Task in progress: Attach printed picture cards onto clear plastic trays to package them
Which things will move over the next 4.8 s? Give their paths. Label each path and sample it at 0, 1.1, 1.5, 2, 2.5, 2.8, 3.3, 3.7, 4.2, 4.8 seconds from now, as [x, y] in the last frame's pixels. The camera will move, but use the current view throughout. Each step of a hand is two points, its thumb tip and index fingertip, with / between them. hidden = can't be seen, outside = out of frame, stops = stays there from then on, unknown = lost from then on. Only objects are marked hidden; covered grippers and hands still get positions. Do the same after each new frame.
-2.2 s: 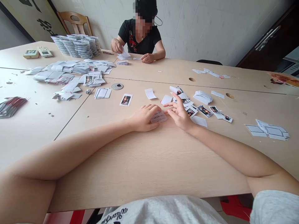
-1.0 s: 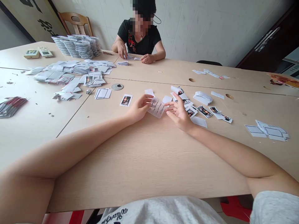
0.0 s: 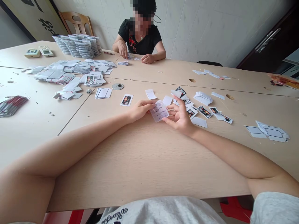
clear plastic tray: [159, 111] [157, 117] [157, 116] [156, 118] [156, 119] [156, 119] [157, 121] [158, 116] [165, 118] [163, 121]
curled printed picture card: [177, 93] [172, 98] [170, 97] [170, 98] [169, 98] [169, 98] [170, 98] [173, 95] [173, 98] [171, 101]
left hand: [156, 105]/[160, 108] [156, 110]/[161, 113] [155, 109]/[159, 114] [153, 111]/[159, 115] [154, 112]/[160, 115] [153, 112]/[161, 115] [155, 113]/[161, 116] [156, 114]/[156, 102] [162, 116]/[160, 114] [163, 118]/[162, 117]
right hand: [164, 121]/[173, 95] [161, 130]/[167, 101] [160, 129]/[167, 100] [160, 130]/[165, 101] [161, 131]/[164, 101] [161, 131]/[165, 101] [161, 135]/[167, 99] [162, 128]/[169, 97] [165, 126]/[170, 101] [164, 128]/[168, 104]

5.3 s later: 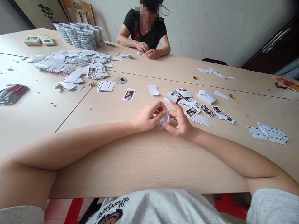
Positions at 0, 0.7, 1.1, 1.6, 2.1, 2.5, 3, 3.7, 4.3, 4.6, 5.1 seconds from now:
curled printed picture card: [173, 98] [171, 96] [171, 95] [171, 94] [171, 93] stops
left hand: [166, 112]/[164, 114] [165, 110]/[162, 114] [164, 109]/[161, 112] [163, 107]/[160, 111] [163, 107]/[160, 110] [164, 107]/[160, 110] [165, 108]/[161, 111] [164, 108]/[162, 112] [161, 103]/[163, 107] [160, 101]/[160, 107] [166, 104]/[163, 109]
right hand: [164, 126]/[169, 100] [162, 124]/[168, 99] [162, 123]/[168, 98] [162, 122]/[168, 97] [162, 121]/[168, 97] [162, 121]/[168, 97] [162, 122]/[168, 97] [166, 118]/[169, 96] stops

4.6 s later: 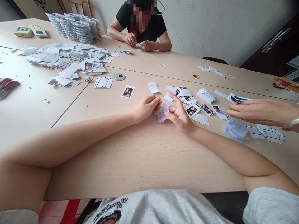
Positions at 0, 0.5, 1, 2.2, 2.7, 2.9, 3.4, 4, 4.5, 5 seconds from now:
left hand: [160, 99]/[160, 105] [166, 102]/[163, 108] [165, 103]/[163, 104] [160, 100]/[160, 101] [161, 96]/[157, 103] [160, 97]/[158, 102] [158, 98]/[156, 102] [154, 92]/[149, 99] [146, 82]/[145, 95] [148, 87]/[146, 95]
right hand: [167, 114]/[169, 94] [166, 115]/[169, 94] [166, 114]/[170, 94] [170, 109]/[172, 93] stops

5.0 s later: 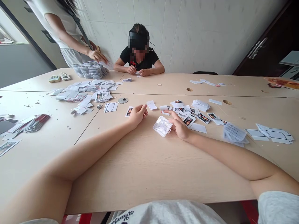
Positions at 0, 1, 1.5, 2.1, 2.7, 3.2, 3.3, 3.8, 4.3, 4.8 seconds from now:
left hand: [148, 106]/[147, 113] [150, 115]/[152, 115] stops

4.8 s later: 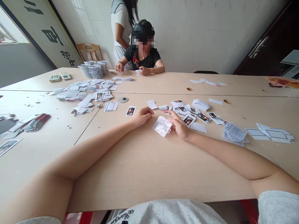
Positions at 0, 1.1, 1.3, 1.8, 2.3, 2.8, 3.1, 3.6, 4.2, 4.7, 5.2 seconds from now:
clear plastic tray: [162, 126] [167, 130] [166, 130] [165, 131] [162, 132] [159, 133] stops
curled printed picture card: [164, 108] [171, 103] [169, 104] [168, 104] [166, 105] [163, 127] [162, 126] [163, 127] [159, 120] [160, 122] [162, 122]
left hand: [151, 116]/[153, 115] [160, 132]/[155, 128] [158, 134]/[157, 127] [154, 135]/[166, 129] [159, 134]/[163, 131] [161, 128]/[155, 130] [161, 126]/[156, 129] [160, 127]/[156, 129] [157, 119]/[152, 123] [161, 121]/[151, 124] [161, 121]/[154, 126]
right hand: [169, 120]/[163, 113] [169, 116]/[169, 108] [168, 116]/[167, 109] [169, 116]/[166, 109] [170, 118]/[165, 112] [171, 126]/[168, 130] [170, 127]/[167, 131] [170, 127]/[168, 131] [169, 117]/[169, 127] [162, 126]/[167, 126] [166, 121]/[169, 125]

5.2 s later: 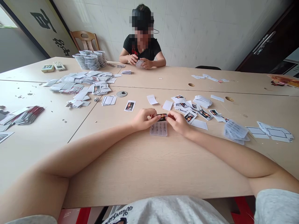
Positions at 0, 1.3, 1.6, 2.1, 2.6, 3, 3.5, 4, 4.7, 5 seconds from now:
clear plastic tray: [159, 128] [157, 115] [159, 116] [162, 119] stops
curled printed picture card: [162, 118] [171, 110] [167, 112] [166, 115] [162, 114] stops
left hand: [161, 117]/[153, 122] [158, 123]/[155, 109] [159, 125]/[158, 110] [169, 116]/[156, 116] [156, 114]/[155, 114] [155, 113]/[154, 114] [160, 112]/[156, 114] stops
right hand: [166, 117]/[169, 121] [169, 112]/[166, 112] [166, 114]/[166, 117] [164, 116]/[168, 121] [165, 115]/[168, 121] [166, 114]/[166, 118] [166, 112]/[166, 118] [167, 112]/[166, 115] [167, 112]/[169, 119] [167, 112]/[170, 119]

